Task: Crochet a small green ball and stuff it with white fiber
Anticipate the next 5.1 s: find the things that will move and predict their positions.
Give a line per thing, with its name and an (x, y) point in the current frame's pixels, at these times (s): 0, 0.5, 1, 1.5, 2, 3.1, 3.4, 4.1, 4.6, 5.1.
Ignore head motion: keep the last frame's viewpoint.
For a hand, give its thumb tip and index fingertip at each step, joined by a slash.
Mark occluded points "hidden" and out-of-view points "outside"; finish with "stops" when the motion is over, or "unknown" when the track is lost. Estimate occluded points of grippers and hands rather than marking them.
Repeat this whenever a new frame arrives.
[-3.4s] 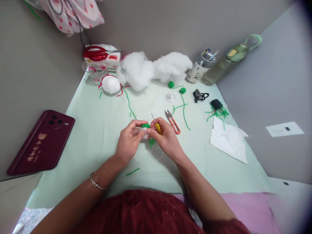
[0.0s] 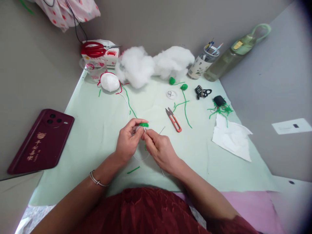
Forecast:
yellow-handled crochet hook: (152, 147) (162, 146) (158, 150) (159, 146) hidden (158, 126) (156, 128) hidden hidden hidden
left hand: (143, 127)/(147, 124) (141, 123)/(143, 120) (140, 121)/(140, 119) (143, 122)/(142, 119) (151, 125)/(147, 126) (146, 124)/(144, 121) (148, 126)/(146, 120) (144, 124)/(141, 120) (146, 127)/(143, 120) (145, 126)/(144, 124)
right hand: (144, 137)/(145, 144) (142, 138)/(139, 147) (146, 131)/(143, 140) (145, 129)/(143, 139) unknown

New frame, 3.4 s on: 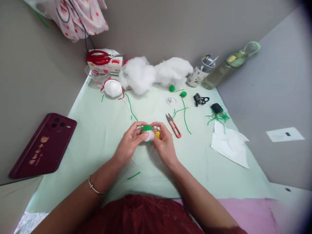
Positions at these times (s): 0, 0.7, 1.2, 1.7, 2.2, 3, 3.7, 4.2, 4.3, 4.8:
small green crochet ball with white stuffing: (147, 130) (143, 128) (146, 130) (146, 131) (144, 131) (141, 126) (139, 123) (141, 122) (143, 125) (146, 128)
yellow-handled crochet hook: (157, 134) hidden hidden hidden hidden (166, 133) (154, 119) stops
left hand: (150, 132)/(148, 126) (146, 130)/(143, 125) (148, 132)/(145, 126) (147, 132)/(146, 130) (144, 134)/(146, 132) (139, 126)/(143, 125) (137, 124)/(141, 122) (140, 124)/(142, 121) (141, 126)/(144, 122) (145, 130)/(146, 126)
right hand: (148, 132)/(151, 128) (152, 132)/(149, 138) (151, 136)/(150, 145) (151, 136)/(151, 145) (148, 137)/(148, 146) (165, 124)/(160, 124) (148, 129)/(148, 128) (159, 124)/(161, 137) (160, 122)/(161, 131) (145, 131)/(151, 139)

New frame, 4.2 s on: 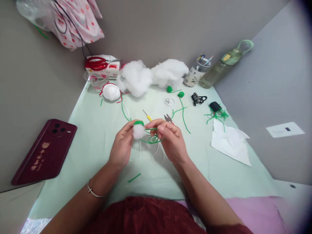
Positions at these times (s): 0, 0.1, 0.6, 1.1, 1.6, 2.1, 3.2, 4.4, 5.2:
small green crochet ball with white stuffing: (139, 124) (141, 127) (144, 130) (147, 130) (134, 126) (141, 127) (147, 131) (142, 131) (141, 129)
left hand: (138, 126)/(140, 123) (139, 127)/(141, 124) (143, 131)/(144, 128) (147, 134)/(146, 131) (138, 127)/(132, 128) (141, 132)/(142, 124) (144, 134)/(146, 130) (145, 132)/(143, 128) (141, 127)/(138, 127)
right hand: (156, 125)/(158, 137) (157, 123)/(159, 132) (143, 133)/(149, 140) (147, 133)/(153, 139) (139, 138)/(141, 145) (157, 125)/(160, 131) (146, 136)/(155, 142) (141, 133)/(149, 140) (146, 134)/(150, 141)

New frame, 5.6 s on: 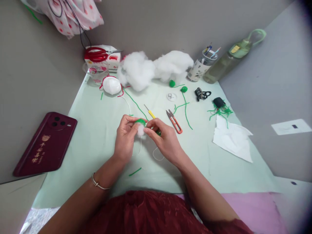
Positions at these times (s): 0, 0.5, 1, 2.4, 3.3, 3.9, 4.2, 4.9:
small green crochet ball with white stuffing: (140, 123) (149, 124) (144, 126) (151, 122) (153, 127) (170, 115) (164, 118) (149, 126)
small tuft of white fiber: hidden hidden hidden (139, 127) (140, 129) (142, 144) (137, 22) (132, 49)
left hand: (142, 122)/(138, 122) (149, 128)/(144, 125) (145, 124)/(140, 126) (148, 127)/(142, 125) (145, 129)/(149, 130) (160, 141)/(168, 147) (153, 70)/(141, 35) (149, 130)/(152, 122)
right hand: (144, 129)/(148, 130) (149, 128)/(153, 136) (142, 134)/(148, 140) (151, 124)/(157, 132) (149, 129)/(148, 128) (165, 117)/(163, 116) (158, 119)/(155, 118) (149, 130)/(143, 125)

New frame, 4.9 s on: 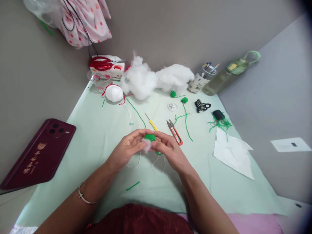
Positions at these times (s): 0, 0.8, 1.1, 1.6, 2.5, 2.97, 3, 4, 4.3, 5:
small green crochet ball with white stuffing: (150, 138) (145, 135) (147, 136) (146, 138) (148, 138) (144, 137) (144, 137) (142, 137) (146, 138) (143, 138)
left hand: (150, 142)/(153, 134) (147, 137)/(145, 130) (149, 136)/(150, 133) (148, 139)/(146, 136) (153, 143)/(150, 137) (147, 138)/(143, 137) stops
right hand: (149, 142)/(143, 136) (149, 140)/(149, 142) (149, 139)/(152, 145) (150, 143)/(150, 152) (148, 142)/(155, 150) (146, 147)/(146, 155) (147, 146)/(147, 154) (145, 146)/(147, 153) (148, 141)/(153, 149) (144, 146)/(147, 152)

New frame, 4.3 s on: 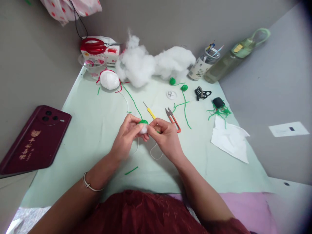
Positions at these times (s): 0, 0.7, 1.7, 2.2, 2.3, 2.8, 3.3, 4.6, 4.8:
right hand: (146, 127)/(151, 134) (142, 132)/(145, 138) (141, 133)/(138, 137) (146, 128)/(150, 136) (147, 129)/(153, 136) (148, 125)/(149, 134) (146, 127)/(150, 134) (141, 125)/(147, 135) (144, 123)/(152, 133)

